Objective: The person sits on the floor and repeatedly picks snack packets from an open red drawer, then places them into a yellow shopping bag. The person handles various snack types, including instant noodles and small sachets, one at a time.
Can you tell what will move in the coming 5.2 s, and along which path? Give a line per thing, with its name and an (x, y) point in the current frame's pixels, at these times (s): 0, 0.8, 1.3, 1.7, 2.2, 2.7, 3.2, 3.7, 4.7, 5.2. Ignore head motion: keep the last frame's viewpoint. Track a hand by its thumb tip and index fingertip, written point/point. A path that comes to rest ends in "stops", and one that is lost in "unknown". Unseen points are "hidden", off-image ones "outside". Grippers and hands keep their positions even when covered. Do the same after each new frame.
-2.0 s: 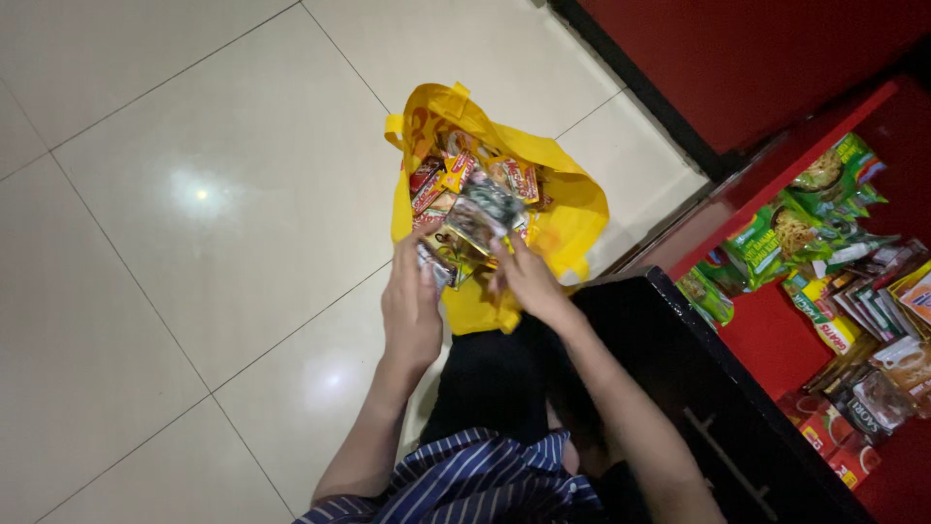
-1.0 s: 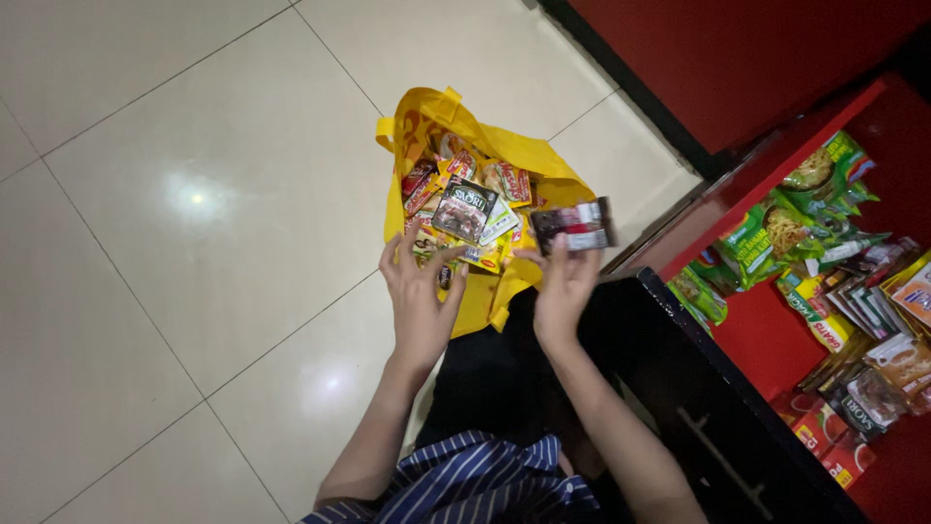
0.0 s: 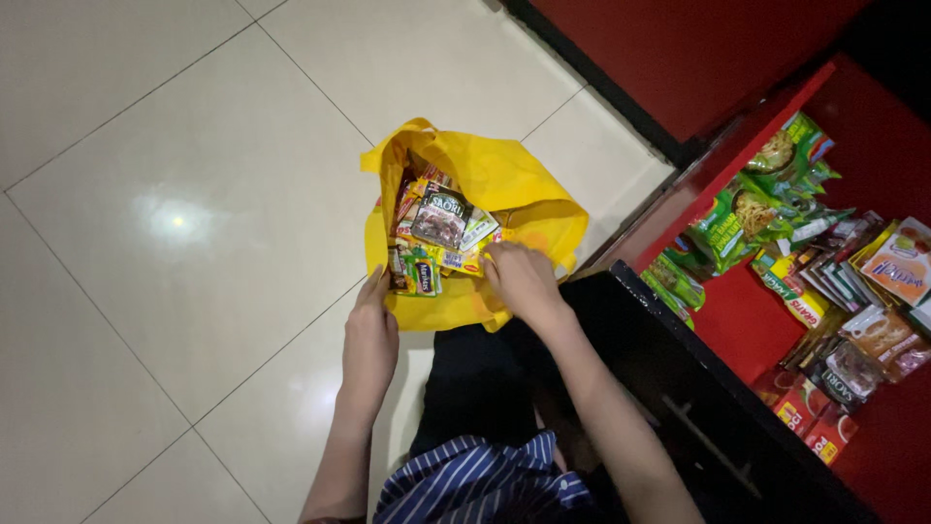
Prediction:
yellow shopping bag: (468, 230) (463, 229) (454, 231) (459, 234) (451, 234) (438, 200) stops
black Saori sauce sachet: (844, 374) (844, 374) (844, 374) (844, 374) (844, 374) (844, 374) (844, 374) (844, 374) (848, 397) (822, 372)
left hand: (379, 313)/(386, 271) (444, 116)/(475, 70) (473, 109)/(467, 86) (483, 120)/(495, 86) (451, 169)/(438, 121) (506, 292)/(507, 248) (705, 382)/(754, 307) (842, 451)/(896, 396) (882, 392)/(928, 412) (849, 377)/(880, 391)
right hand: (484, 262)/(492, 258) (498, 183)/(507, 139) (496, 190)/(519, 138) (486, 199)/(495, 151) (467, 245)/(470, 208) (510, 297)/(510, 260) (726, 351)/(749, 313) (866, 439)/(890, 408) (873, 451)/(884, 475) (876, 454)/(888, 473)

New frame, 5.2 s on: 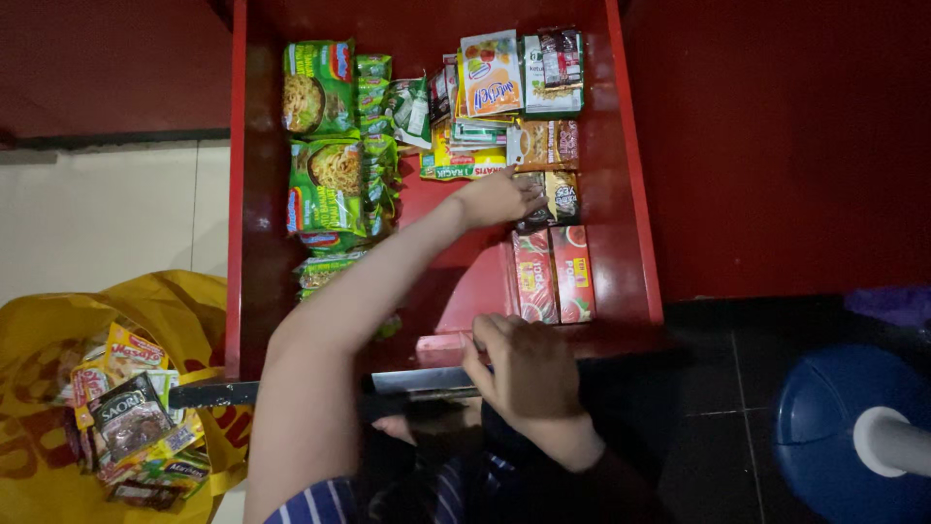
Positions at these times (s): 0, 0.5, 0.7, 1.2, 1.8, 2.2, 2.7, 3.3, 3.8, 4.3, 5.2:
black Saori sauce sachet: (529, 199) (514, 200) (502, 236) (381, 339) (138, 445) (124, 431) (142, 426) stops
brown drink packet: (543, 143) (543, 143) (543, 143) (543, 143) (543, 143) (543, 143) (543, 143) (543, 143) (553, 152) (552, 183) (245, 483)
left hand: (520, 206)/(544, 195) (504, 215)/(503, 200) (492, 248)/(493, 254) (297, 395)/(307, 386) outside (95, 502)/(0, 506) (431, 433)/(422, 387) (527, 189)/(524, 187) (540, 162)/(529, 168) (519, 188)/(529, 199) outside/(168, 500)
right hand: (466, 342)/(485, 346) (458, 334)/(480, 340) (454, 331)/(477, 338) (447, 347)/(459, 337) (320, 450)/(358, 419) (311, 457)/(347, 423) (454, 352)/(471, 344) (515, 316)/(523, 315) (517, 323)/(529, 334) (505, 312)/(525, 318) (297, 486)/(285, 431)

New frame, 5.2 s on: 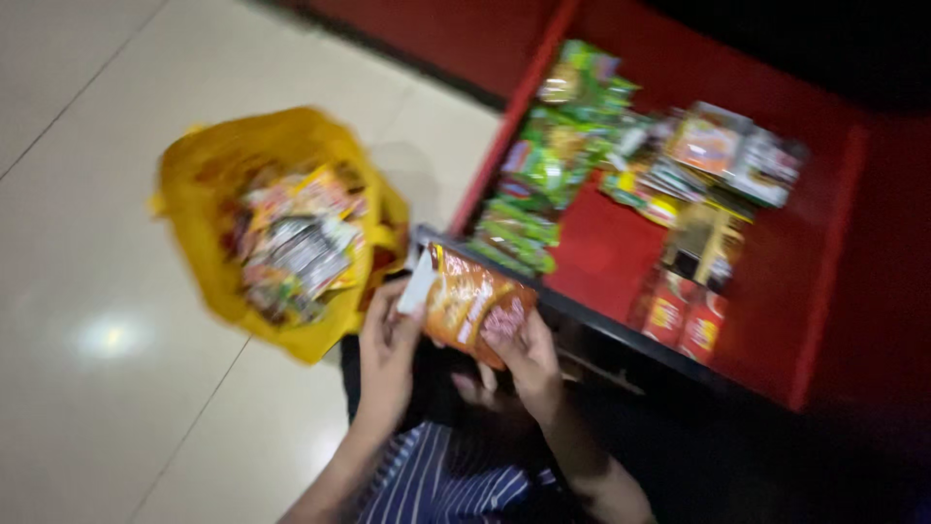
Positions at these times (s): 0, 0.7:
brown drink packet: (468, 304) (226, 219)
left hand: (421, 304)/(421, 280) (323, 275)/(328, 252)
right hand: (489, 333)/(492, 293) (395, 349)/(384, 338)

